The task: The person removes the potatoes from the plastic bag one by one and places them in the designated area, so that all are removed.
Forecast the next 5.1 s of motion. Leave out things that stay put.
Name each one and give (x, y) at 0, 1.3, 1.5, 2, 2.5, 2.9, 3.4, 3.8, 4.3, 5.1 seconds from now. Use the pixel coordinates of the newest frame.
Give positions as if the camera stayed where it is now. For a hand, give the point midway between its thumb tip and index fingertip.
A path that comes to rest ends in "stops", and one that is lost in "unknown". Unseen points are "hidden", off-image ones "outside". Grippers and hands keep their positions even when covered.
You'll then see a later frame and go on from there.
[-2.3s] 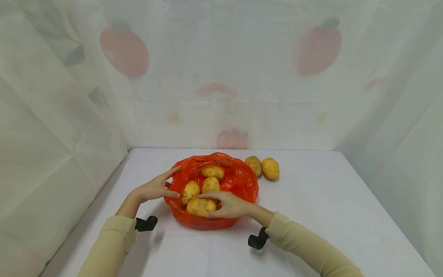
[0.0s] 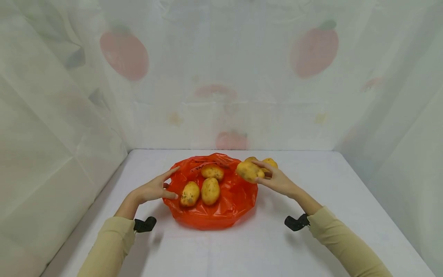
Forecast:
elongated yellow potato: (250, 172) (276, 160) (278, 160) (284, 161) (288, 164) (288, 167) stops
right hand: (249, 171) (275, 160) (277, 160) (283, 160) (287, 163) stops

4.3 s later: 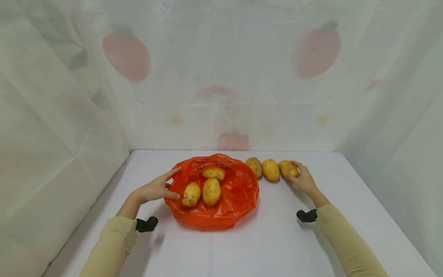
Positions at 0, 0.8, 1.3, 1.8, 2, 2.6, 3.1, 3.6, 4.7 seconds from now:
right hand: (286, 169) (286, 166) (282, 164) (272, 162) (267, 162) (253, 163) (241, 165) (230, 170) (212, 180)

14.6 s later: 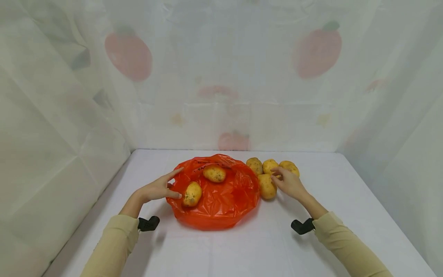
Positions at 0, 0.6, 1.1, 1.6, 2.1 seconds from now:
right hand: (267, 175) (260, 171) (245, 169) (231, 168) (220, 172)

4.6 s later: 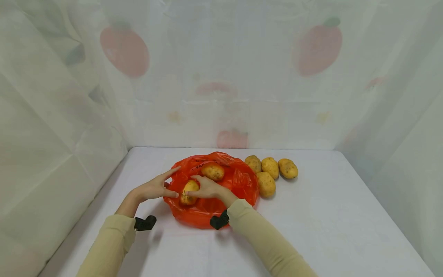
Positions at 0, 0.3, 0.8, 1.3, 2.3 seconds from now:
yellow potato with dark specks: (190, 192) (189, 192) (189, 192) (191, 191) (201, 185)
right hand: (183, 186) (182, 188) (182, 189) (184, 187) (193, 183)

